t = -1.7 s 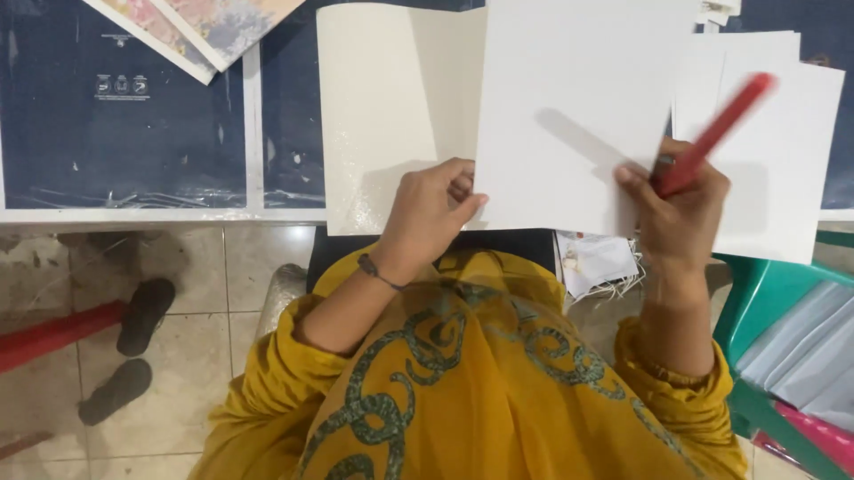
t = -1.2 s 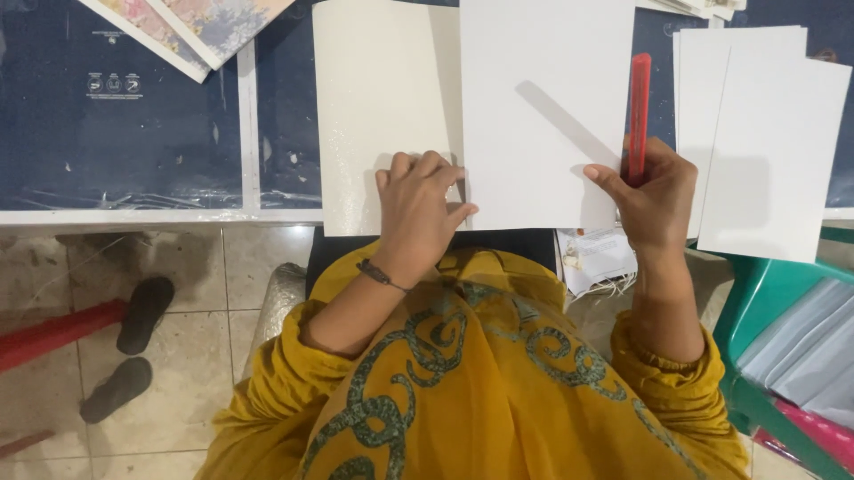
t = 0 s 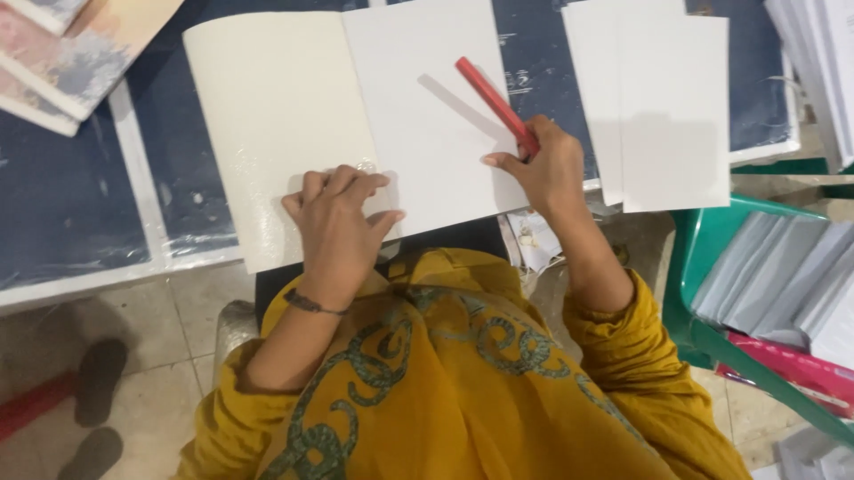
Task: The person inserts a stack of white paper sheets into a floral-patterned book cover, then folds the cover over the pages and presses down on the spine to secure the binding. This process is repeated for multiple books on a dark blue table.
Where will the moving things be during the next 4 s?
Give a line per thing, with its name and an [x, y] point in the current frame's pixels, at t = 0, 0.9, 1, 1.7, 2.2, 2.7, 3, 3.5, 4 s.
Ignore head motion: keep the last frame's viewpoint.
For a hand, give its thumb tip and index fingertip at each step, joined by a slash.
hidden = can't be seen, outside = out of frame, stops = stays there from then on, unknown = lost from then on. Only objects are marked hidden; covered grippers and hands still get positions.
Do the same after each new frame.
red folding stick: [498, 107] [498, 137] [477, 131] [513, 101] [367, 7] [517, 27] [577, 0] outside [540, 97]
floral book cover: [358, 131] [356, 143] [340, 138] [415, 124] [409, 128] [416, 120] [465, 49] outside outside
floral book cover: hidden [99, 3] [99, 3] [99, 3] [99, 3] [99, 3] [99, 3] outside outside
left hand: [392, 214]/[386, 186] [334, 224]/[318, 186] [364, 199]/[363, 175] [482, 276]/[488, 226] [464, 256]/[478, 230] [405, 232]/[401, 201] [414, 243]/[390, 173] [192, 65]/outside [210, 46]/[213, 16]
right hand: [489, 163]/[520, 145] [479, 177]/[506, 151] [466, 168]/[488, 146] [538, 141]/[531, 109] [390, 0]/outside [532, 74]/[518, 108] [520, 91]/[548, 86] outside [506, 125]/[489, 120]

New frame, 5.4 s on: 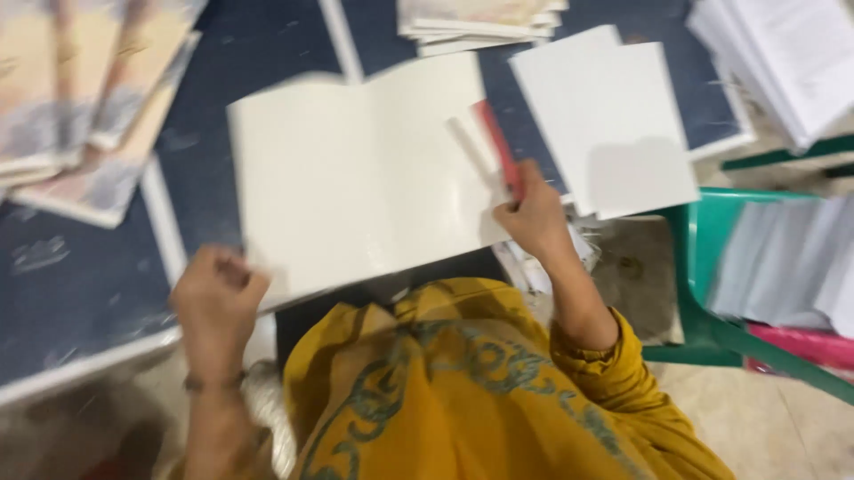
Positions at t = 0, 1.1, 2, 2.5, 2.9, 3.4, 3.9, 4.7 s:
red folding stick: [499, 151] [718, 124] [516, 145] [503, 145] [491, 151] [464, 141] [470, 172] [322, 99]
floral book cover: [371, 180] [366, 189] [324, 196] [346, 188] [354, 180] [374, 169] [390, 165] [327, 173]
white paper insert: [624, 131] [628, 130] [419, 170] [423, 169] [421, 166] [436, 168] hidden hidden
left hand: [254, 277]/[239, 270] [302, 254]/[302, 244] [397, 256]/[385, 235] [386, 259]/[381, 230] [390, 332]/[402, 306] [385, 223]/[372, 170] [443, 224]/[425, 179] [447, 279]/[464, 249]
right hand: [506, 208]/[513, 185] [652, 162]/[696, 178] [481, 196]/[506, 186] [480, 203]/[509, 189] [477, 205]/[498, 191] [466, 182]/[479, 195] [475, 228]/[479, 175] [356, 82]/[309, 97]

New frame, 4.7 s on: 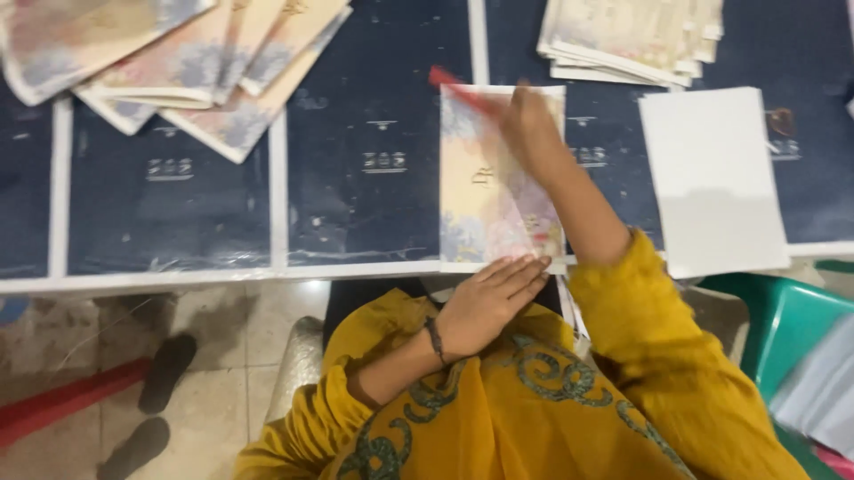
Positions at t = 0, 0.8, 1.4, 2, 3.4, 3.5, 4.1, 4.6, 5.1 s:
red folding stick: [470, 97] [714, 36] [598, 140] [618, 217] [602, 194] [692, 165] [812, 171] [844, 171] [842, 179]
floral book cover: [502, 180] [595, 62] [708, 50] stops
floral book cover: [247, 107] [247, 107] [288, 41] [528, 142] [471, 192] [460, 194] [462, 198] [464, 196] [469, 193]
white paper insert: [714, 181] [714, 181] [714, 181] [714, 181] [714, 181] [714, 181] [725, 187] [751, 187] [742, 193]
left hand: [518, 299]/[547, 275] [342, 137]/[350, 113] [266, 73]/[276, 49] [439, 166]/[453, 142] [347, 256]/[345, 240] [344, 262]/[345, 243] [352, 237]/[352, 224] [355, 239]/[356, 226] [397, 230]/[401, 222]
right hand: [516, 91]/[451, 91] [658, 75]/[673, 83] [584, 188]/[580, 180] [575, 258]/[574, 236] [590, 242]/[609, 233] [662, 217]/[687, 215] [731, 210]/[798, 220] [767, 204]/[822, 219] [767, 218]/[817, 235]

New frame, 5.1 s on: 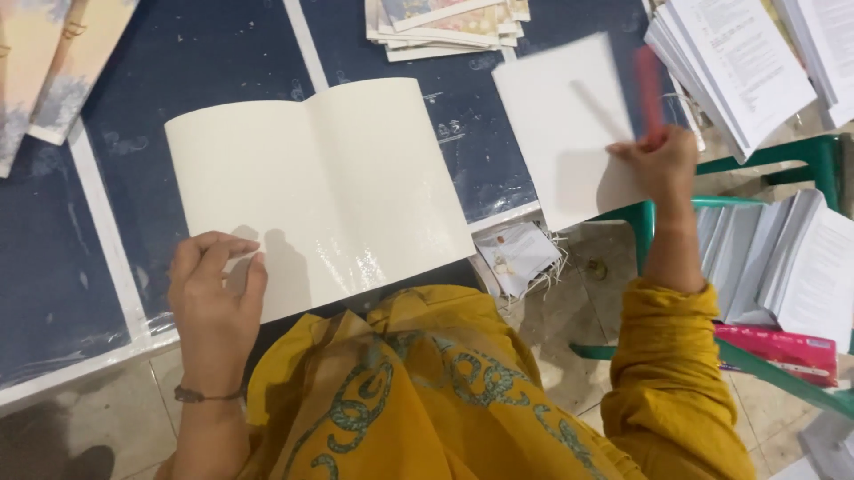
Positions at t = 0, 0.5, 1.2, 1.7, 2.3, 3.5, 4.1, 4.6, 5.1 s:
red folding stick: [649, 99] [646, 130] [648, 175] [476, 154] [462, 158] [426, 181] [328, 262] [291, 209] [417, 126]
floral book cover: [324, 197] [320, 198] [320, 198] [311, 198] [321, 196] [348, 171] [348, 171] [343, 171] [354, 166]
white paper insert: [571, 131] [564, 138] [534, 137] [389, 178] [384, 177] hidden hidden hidden hidden
left hand: [254, 257]/[256, 248] [349, 253]/[350, 244] [379, 258]/[382, 226] [359, 268]/[346, 241] [349, 274]/[343, 247] [400, 240]/[384, 191] [434, 302]/[430, 292] [405, 271]/[410, 255] [406, 257]/[396, 229]
right hand: [607, 147]/[646, 151] [605, 168]/[643, 177] [586, 175]/[619, 161] [449, 207]/[466, 192] [444, 218]/[473, 204] [427, 234]/[431, 176] [355, 221]/[376, 214] [333, 221]/[304, 210] [395, 179]/[401, 160]

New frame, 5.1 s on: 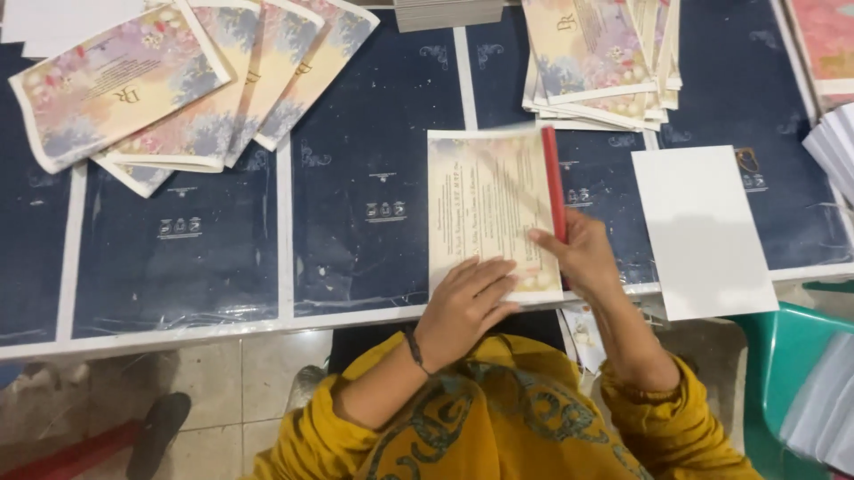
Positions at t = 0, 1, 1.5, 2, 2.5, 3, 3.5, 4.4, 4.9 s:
red folding stick: [555, 191] [579, 223] [548, 269] [533, 259] [563, 222] [817, 237] [676, 245] [633, 251] [614, 262]
floral book cover: [494, 216] [587, 61] stops
floral book cover: [318, 69] [428, 140] [464, 258] [464, 257] [444, 239] [440, 244] stops
white paper insert: [703, 232] [703, 232] [703, 232] [703, 232] [703, 232] [715, 235] [556, 239] [519, 238] [535, 231]
left hand: [522, 308]/[518, 280] [385, 192]/[398, 176] [522, 325]/[500, 316] [508, 321]/[495, 318] [308, 295]/[309, 298] [320, 274]/[314, 258] [490, 309]/[477, 274] [487, 324]/[491, 304] [500, 292]/[492, 240]
right hand: [522, 233]/[530, 217] [598, 214]/[534, 224] [520, 292]/[516, 276] [510, 313]/[511, 289] [579, 268]/[581, 265] [748, 266]/[802, 292] [611, 283]/[619, 262] [573, 282]/[579, 260] [603, 271]/[620, 264]

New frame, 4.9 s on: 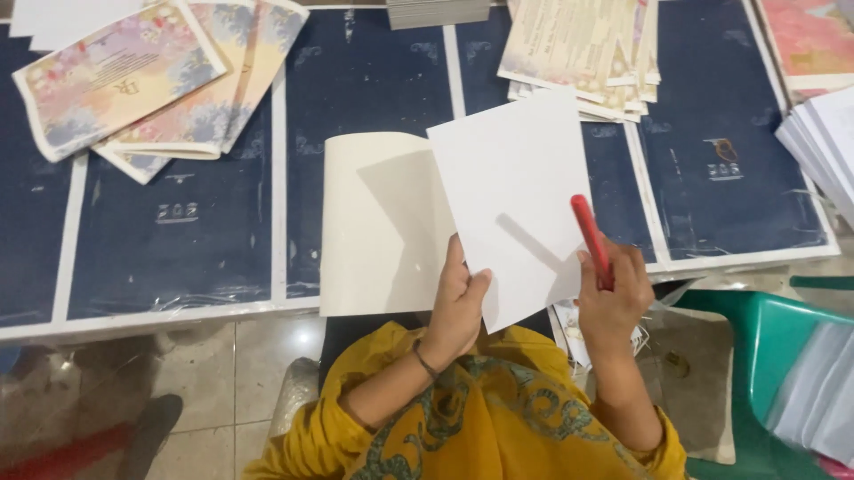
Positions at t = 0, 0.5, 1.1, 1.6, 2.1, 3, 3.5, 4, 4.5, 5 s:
red folding stick: [592, 243] [569, 247] [658, 244] [630, 247] [613, 226] [563, 214] [556, 216] [511, 200] [539, 227] [514, 239]
floral book cover: [427, 224] [427, 224] [427, 224] [427, 224] [427, 224] [430, 216] [429, 221] [396, 200] [476, 207] [472, 203]
white paper insert: [514, 207] [518, 219] [577, 194] [542, 209] [512, 203] [492, 216] [491, 209] [497, 192] hidden hidden
left hand: [483, 268]/[475, 219] [490, 276]/[481, 224] [494, 270]/[501, 241] [517, 294]/[529, 263] [446, 277]/[445, 260] [435, 287]/[441, 270] [458, 326]/[471, 312] [401, 298]/[404, 287] [495, 271]/[487, 226] [489, 269]/[482, 226]
right hand: [583, 252]/[598, 244] [575, 262]/[584, 248] [613, 267]/[622, 258] [601, 278]/[591, 264] [561, 252]/[581, 256] [541, 261]/[560, 250] [539, 265]/[559, 257] [505, 248]/[539, 245] [533, 261]/[541, 246] [522, 282]/[527, 246]

